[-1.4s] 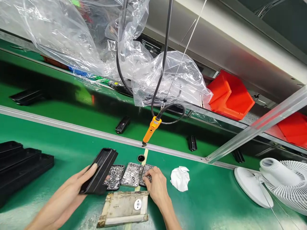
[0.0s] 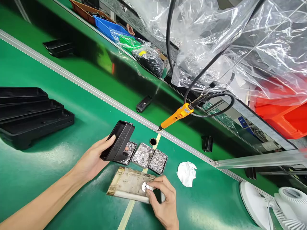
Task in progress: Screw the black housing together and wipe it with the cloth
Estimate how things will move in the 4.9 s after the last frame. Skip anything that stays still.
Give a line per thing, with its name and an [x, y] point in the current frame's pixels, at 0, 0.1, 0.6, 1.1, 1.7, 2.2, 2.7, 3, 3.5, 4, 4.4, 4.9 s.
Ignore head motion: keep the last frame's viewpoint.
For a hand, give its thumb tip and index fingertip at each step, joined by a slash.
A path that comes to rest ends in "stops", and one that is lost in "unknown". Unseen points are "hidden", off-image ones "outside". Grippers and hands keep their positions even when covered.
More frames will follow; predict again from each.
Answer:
black plastic housing: [118, 141] [118, 141] [118, 141] [126, 151] [162, 183] [152, 185] [146, 187] stops
small metal washer: hidden hidden hidden hidden hidden hidden hidden hidden hidden hidden [146, 149] [146, 159]
left hand: [117, 137]/[123, 135] [116, 137]/[123, 135] [117, 137]/[124, 135] [120, 142]/[135, 147] [140, 176]/[146, 149] [139, 191]/[145, 168] [132, 191]/[140, 169] [130, 192]/[141, 169] [129, 190]/[139, 168] [147, 153]/[144, 158] [150, 148]/[144, 154] [143, 179]/[147, 186]
right hand: [149, 190]/[147, 186] [149, 189]/[147, 188] [149, 188]/[147, 188] [134, 193]/[142, 174] [167, 206]/[165, 173] [158, 196]/[166, 174] [156, 199]/[160, 177] [155, 202]/[159, 177] [157, 203]/[159, 177] [171, 184]/[167, 169] [168, 181]/[166, 169] [168, 180]/[166, 169]

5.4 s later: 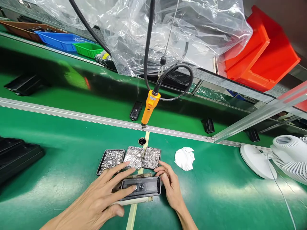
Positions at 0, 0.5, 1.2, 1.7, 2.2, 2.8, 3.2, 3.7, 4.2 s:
orange electric screwdriver: [150, 107] [150, 107] [150, 107] [156, 122] [167, 139] [155, 147] [155, 146] [161, 124] [151, 123]
small metal washer: [138, 173] [142, 187] stops
left hand: [122, 201]/[137, 187] [120, 177]/[130, 168] [115, 161]/[116, 166] [119, 161]/[120, 163] [128, 170]/[131, 167] [126, 170]/[131, 168] [128, 170]/[132, 162] [137, 192]/[134, 169] [138, 188]/[140, 170]
right hand: [164, 172]/[159, 163] [164, 172]/[160, 162] [156, 135]/[158, 127] [146, 123]/[151, 116] [157, 132]/[152, 137] [139, 143]/[135, 145] [139, 143]/[136, 145] [148, 119]/[150, 123] [140, 118]/[144, 121]

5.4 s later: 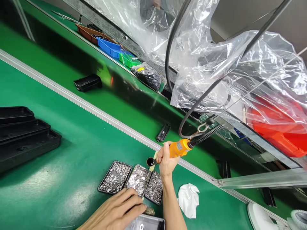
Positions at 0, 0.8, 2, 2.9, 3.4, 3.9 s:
black plastic housing: [145, 224] outside outside [135, 212] [135, 202] [135, 198]
orange electric screwdriver: [175, 150] outside outside [182, 140] stops
white cloth: [189, 200] [189, 200] [189, 200] [193, 205] [153, 206] [152, 196]
left hand: [135, 223]/[148, 208] outside/[146, 217] outside/[141, 224] unknown
right hand: [167, 143]/[167, 146] [183, 213]/[177, 213] outside [197, 194]/[197, 187] [154, 227]/[147, 216] [144, 222]/[139, 213]

